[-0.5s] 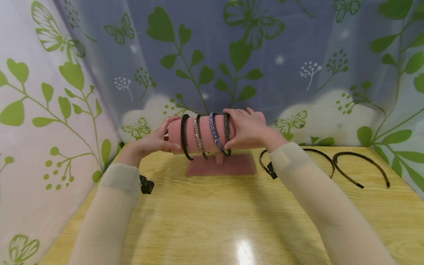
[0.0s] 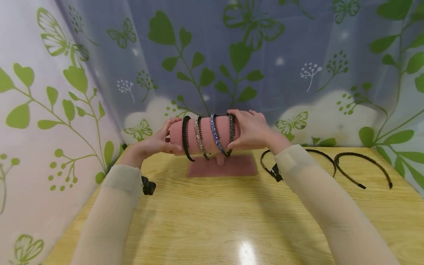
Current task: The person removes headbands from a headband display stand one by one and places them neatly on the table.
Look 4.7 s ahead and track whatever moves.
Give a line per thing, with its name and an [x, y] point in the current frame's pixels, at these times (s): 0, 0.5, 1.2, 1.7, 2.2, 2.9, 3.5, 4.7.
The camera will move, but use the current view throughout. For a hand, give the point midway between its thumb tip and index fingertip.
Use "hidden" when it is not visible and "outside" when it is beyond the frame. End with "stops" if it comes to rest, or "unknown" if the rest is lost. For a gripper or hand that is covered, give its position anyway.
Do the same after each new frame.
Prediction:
dark gray rhinestone headband: [232, 132] [250, 131] [265, 129] [274, 130] [287, 134] [297, 156] [258, 182] [202, 204]
right hand: [227, 129] [244, 126] [258, 125] [269, 129] [289, 130] [301, 155] [259, 173] [192, 198]

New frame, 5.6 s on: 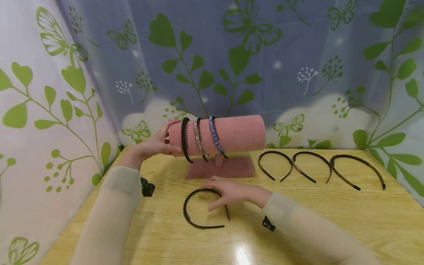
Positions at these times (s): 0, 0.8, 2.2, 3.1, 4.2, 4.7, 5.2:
dark gray rhinestone headband: [205, 208] [202, 209] [182, 205] stops
blue rhinestone headband: [215, 135] [215, 135] [215, 135] [215, 135] [217, 134] [228, 132] [243, 132]
right hand: [204, 195] [218, 200] [204, 182] [209, 125] [214, 128] [223, 128] [237, 128]

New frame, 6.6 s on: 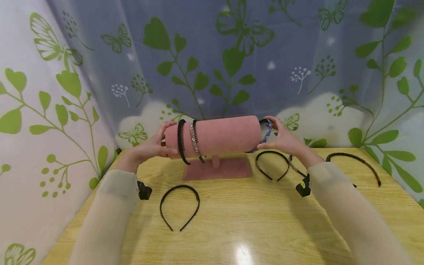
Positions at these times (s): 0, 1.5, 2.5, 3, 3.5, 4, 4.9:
blue rhinestone headband: [266, 135] [250, 192] [231, 206] [233, 208] [235, 207] [235, 207] [229, 204]
right hand: [260, 131] [239, 184] [217, 203] [215, 204] [226, 189] [248, 192] [246, 205]

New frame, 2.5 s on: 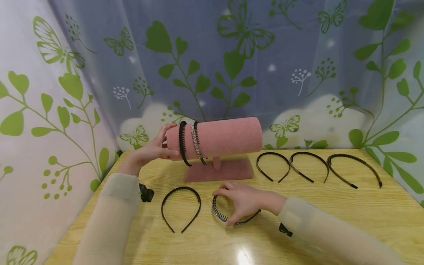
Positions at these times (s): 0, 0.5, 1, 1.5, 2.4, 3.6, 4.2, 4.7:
right hand: [219, 205] [217, 205] [227, 190] [249, 193] [248, 206] [232, 180] [206, 128] [191, 132]

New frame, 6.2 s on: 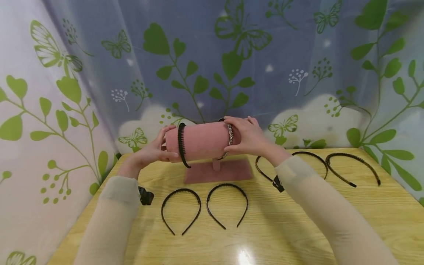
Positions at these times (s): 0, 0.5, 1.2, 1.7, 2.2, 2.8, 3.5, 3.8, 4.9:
silver rhinestone headband: [230, 138] [248, 135] [250, 136] [250, 135] [255, 134] [270, 140] [296, 179] [295, 192] [283, 208]
right hand: [224, 135] [240, 133] [244, 135] [244, 134] [249, 132] [267, 136] [294, 171] [286, 181] [263, 201]

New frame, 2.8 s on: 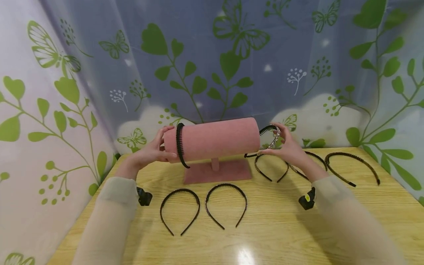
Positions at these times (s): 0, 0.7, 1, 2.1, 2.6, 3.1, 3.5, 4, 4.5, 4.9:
silver rhinestone headband: [269, 140] [295, 179] [294, 191] [282, 208] [285, 207] [286, 207] [286, 208] [279, 203] stops
right hand: [266, 136] [293, 171] [285, 181] [262, 201] [275, 190] [293, 190] [292, 194] [294, 200] [295, 203] [289, 187]

